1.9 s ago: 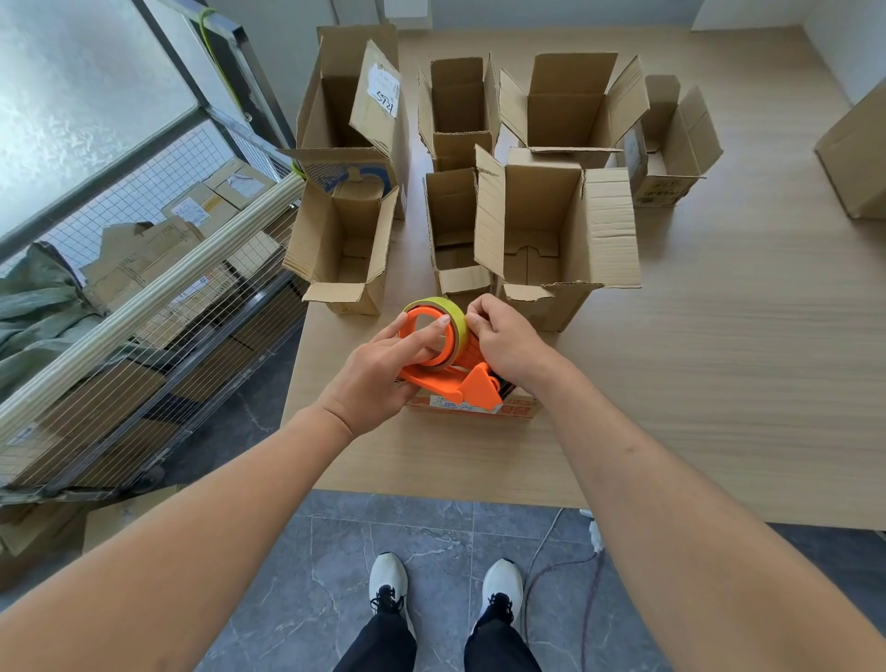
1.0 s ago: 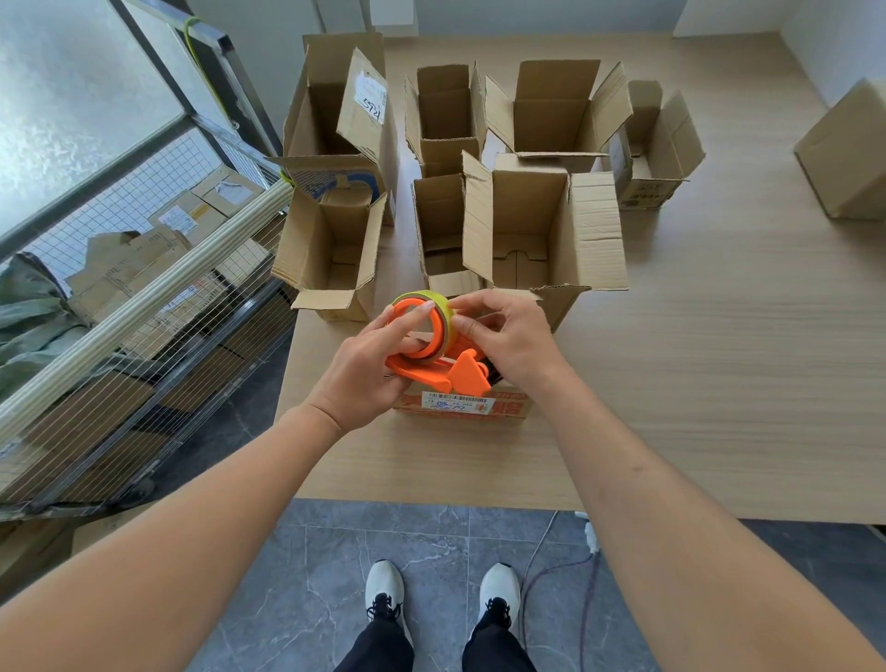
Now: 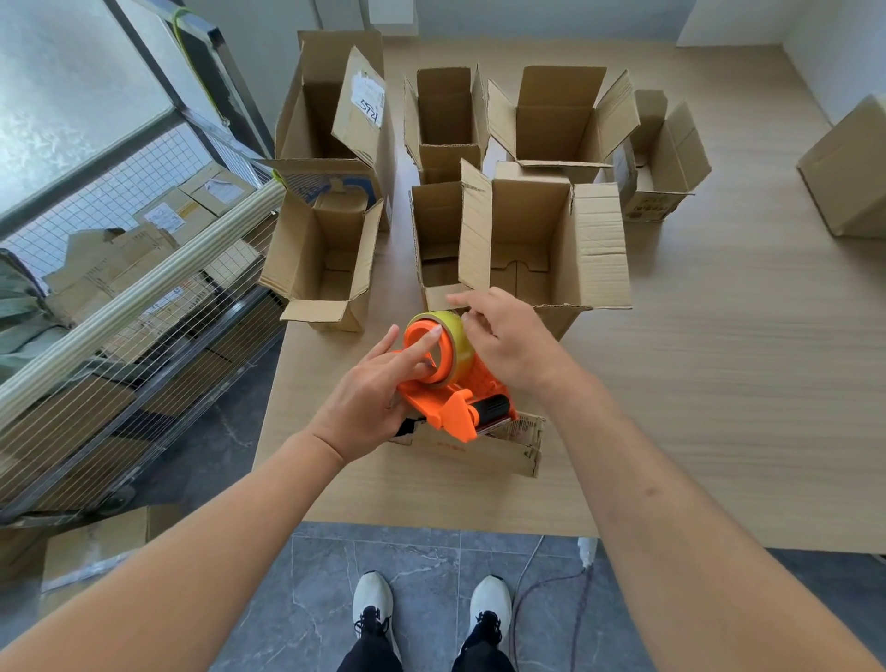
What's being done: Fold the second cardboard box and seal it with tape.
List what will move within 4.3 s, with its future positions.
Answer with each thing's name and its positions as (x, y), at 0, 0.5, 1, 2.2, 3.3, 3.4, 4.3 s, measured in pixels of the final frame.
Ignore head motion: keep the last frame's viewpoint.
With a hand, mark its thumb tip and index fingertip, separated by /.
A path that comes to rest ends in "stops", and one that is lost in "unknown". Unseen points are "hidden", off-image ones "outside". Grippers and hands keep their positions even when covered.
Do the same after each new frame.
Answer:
orange tape dispenser: (450, 378) (450, 381) (448, 385) (442, 384) (468, 409) (470, 408) (463, 410)
left hand: (421, 389)/(433, 329) (415, 391)/(430, 332) (410, 386)/(435, 328) (404, 410)/(427, 357) (481, 402)/(517, 369) (483, 405)/(517, 370) (474, 409)/(510, 376)
right hand: (467, 309)/(447, 295) (463, 312)/(457, 314) (481, 311)/(476, 323) (531, 371)/(532, 364) (555, 439)/(556, 437) (551, 438)/(554, 435) (525, 419)/(557, 387)

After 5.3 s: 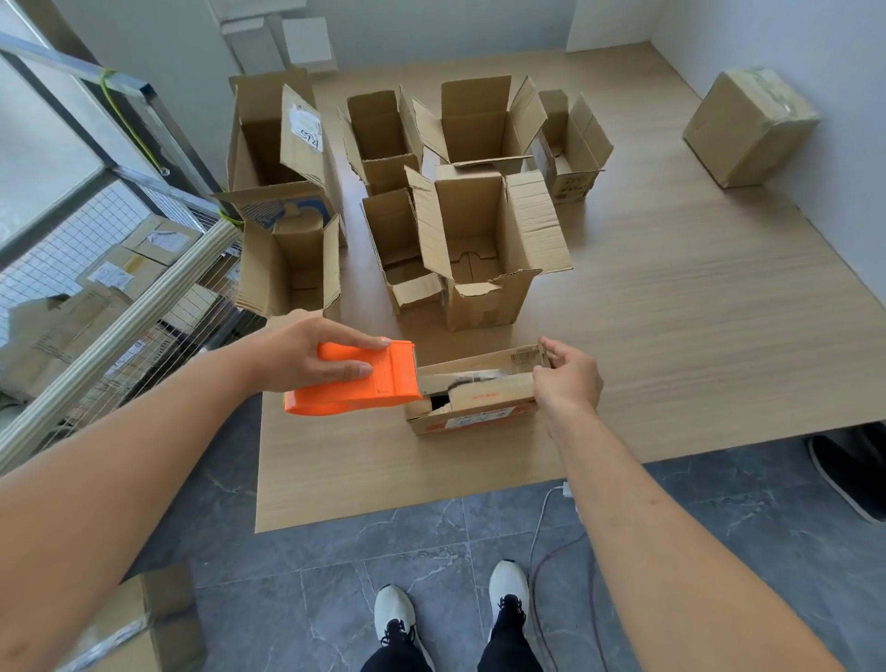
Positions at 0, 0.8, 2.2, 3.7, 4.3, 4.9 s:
orange tape dispenser: (357, 380) (362, 400) (353, 417) (363, 422) (348, 394) (390, 374)
left hand: (366, 367)/(387, 337) (369, 390)/(386, 358) (370, 398)/(381, 371) (390, 405)/(402, 386) (339, 403)/(346, 344) (371, 409)/(413, 374)
right hand: (543, 377)/(545, 338) (493, 371)/(516, 329) (410, 390)/(464, 350) (410, 389)/(465, 348) (433, 422)/(474, 345) (493, 444)/(465, 376)

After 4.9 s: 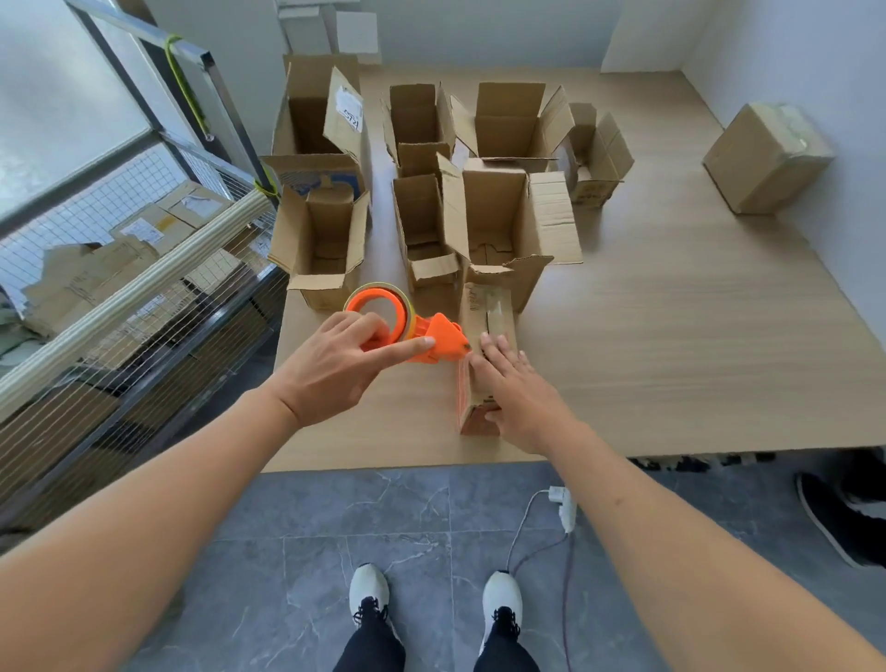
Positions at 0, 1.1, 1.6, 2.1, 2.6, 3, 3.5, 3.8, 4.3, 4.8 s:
orange tape dispenser: (404, 327) (432, 356) (432, 388) (424, 413) (420, 405) (423, 402) (421, 397) (422, 400) (414, 401) (400, 401)
left hand: (383, 359)/(426, 327) (405, 388)/(449, 354) (406, 399)/(438, 349) (425, 422)/(446, 366) (420, 411)/(439, 362) (422, 406)/(443, 360) (422, 403)/(441, 356) (422, 405)/(440, 357) (414, 406)/(429, 358) (397, 405)/(413, 363)
right hand: (489, 414)/(470, 348) (494, 350)/(484, 333) (498, 371)/(488, 369) (546, 408)/(543, 406) (532, 404)/(536, 394) (523, 404)/(532, 394) (520, 393)/(516, 378) (493, 397)/(490, 386) (460, 381)/(482, 379) (464, 385)/(468, 387)

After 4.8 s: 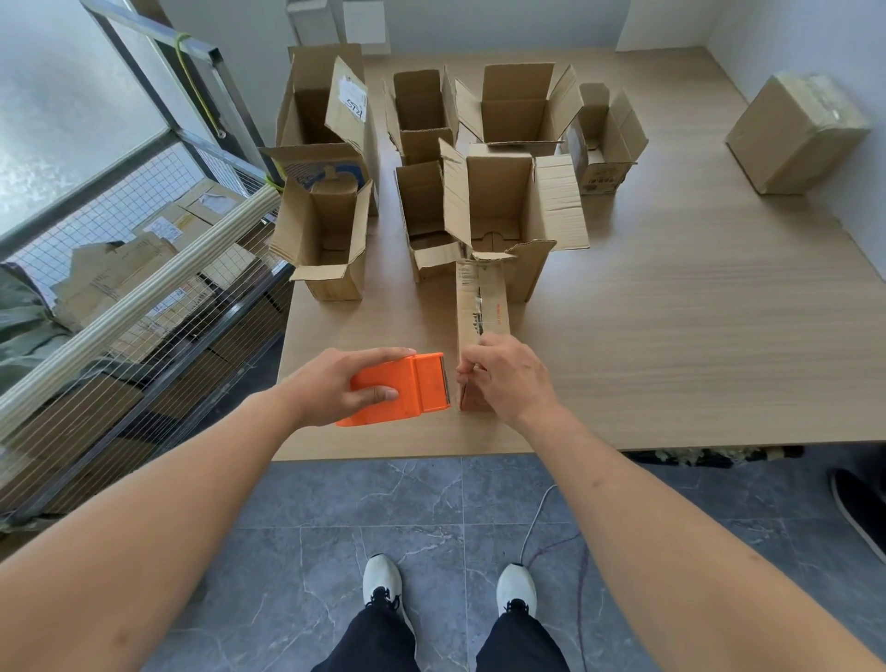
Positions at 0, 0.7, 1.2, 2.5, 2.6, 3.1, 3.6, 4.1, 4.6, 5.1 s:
orange tape dispenser: (397, 388) (395, 387) (404, 388) (429, 380) (428, 382) (417, 383) (413, 387) (406, 368) (394, 351) (359, 324)
narrow cardboard box with orange print: (483, 331) (473, 332) (474, 331) (488, 334) (488, 333) (488, 333) (483, 333) (498, 335) (488, 347) (476, 368)
left hand: (394, 393)/(410, 350) (408, 381)/(414, 344) (427, 369)/(426, 338) (444, 367)/(439, 355) (443, 366)/(436, 350) (428, 373)/(434, 337) (421, 375)/(425, 341) (415, 353)/(412, 320) (396, 346)/(388, 298) (355, 325)/(344, 272)
right hand: (463, 373)/(467, 374) (451, 373)/(458, 373) (452, 373)/(450, 377) (470, 373)/(462, 374) (471, 375)/(462, 373) (469, 374)/(466, 375) (465, 372)/(460, 374) (464, 372)/(478, 373) (483, 388)/(504, 332) (436, 392)/(489, 358)

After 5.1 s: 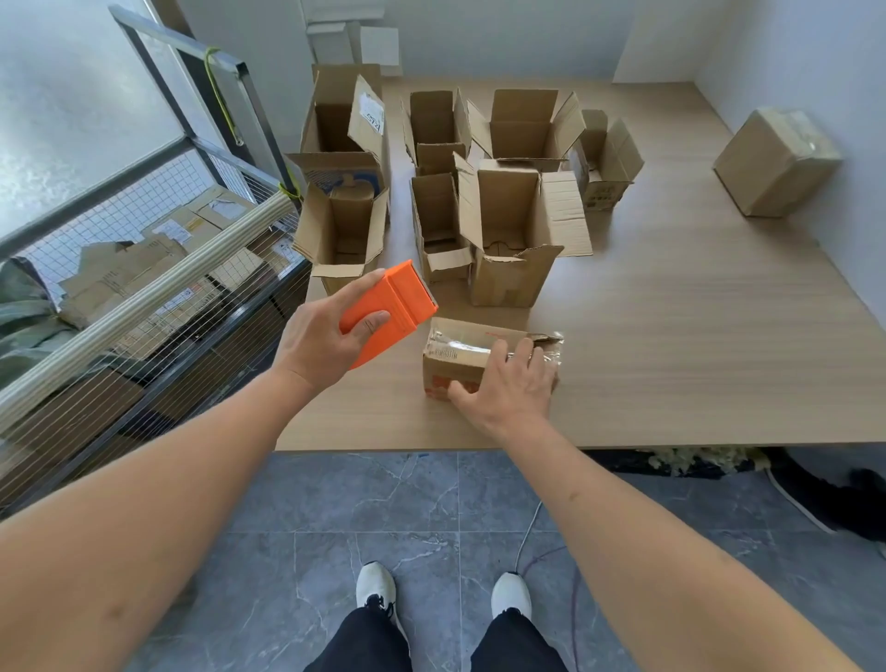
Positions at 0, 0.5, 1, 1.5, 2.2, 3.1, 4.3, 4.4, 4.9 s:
orange tape dispenser: (386, 313) (349, 312) (334, 326) (340, 283) (362, 286) (375, 314) (362, 390) stops
narrow cardboard box with orange print: (490, 360) (427, 348) (422, 337) stops
left hand: (383, 312)/(373, 265) (342, 312)/(339, 267) (325, 329)/(337, 285) (320, 316)/(353, 297) (325, 307)/(378, 309) (345, 331)/(390, 311) (360, 394)/(382, 352) (358, 395)/(383, 355) (352, 391)/(376, 352)
right hand: (451, 382)/(500, 353) (376, 380)/(438, 315) (434, 348)/(414, 312) (427, 280)/(404, 269) (403, 229)/(367, 178) (408, 275)/(402, 273) (471, 375)/(463, 375) (469, 377)/(462, 376) (467, 376)/(461, 365)

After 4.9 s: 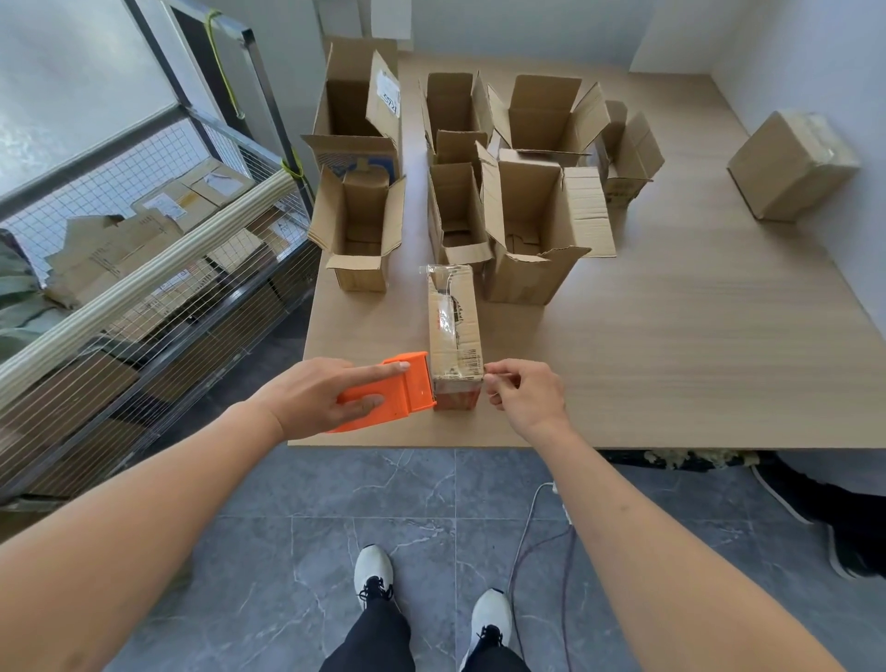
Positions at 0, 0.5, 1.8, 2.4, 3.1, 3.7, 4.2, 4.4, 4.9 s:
orange tape dispenser: (385, 391) (391, 381) (385, 374) (355, 387) (400, 380) (392, 382) (395, 381) (396, 381) (389, 385)
narrow cardboard box with orange print: (454, 337) (454, 337) (451, 316) stops
left hand: (379, 394)/(403, 354) (389, 382)/(416, 346) (385, 378)/(410, 339) (356, 388)/(378, 352) (423, 357)/(421, 338) (415, 357)/(415, 340) (416, 359)/(418, 341) (418, 358)/(421, 339) (415, 357)/(414, 340)
right hand: (490, 378)/(484, 367) (483, 368)/(496, 374) (458, 373)/(457, 370) (462, 363)/(466, 371) (443, 364)/(443, 373) (438, 368)/(442, 377) (442, 370)/(441, 370) stops

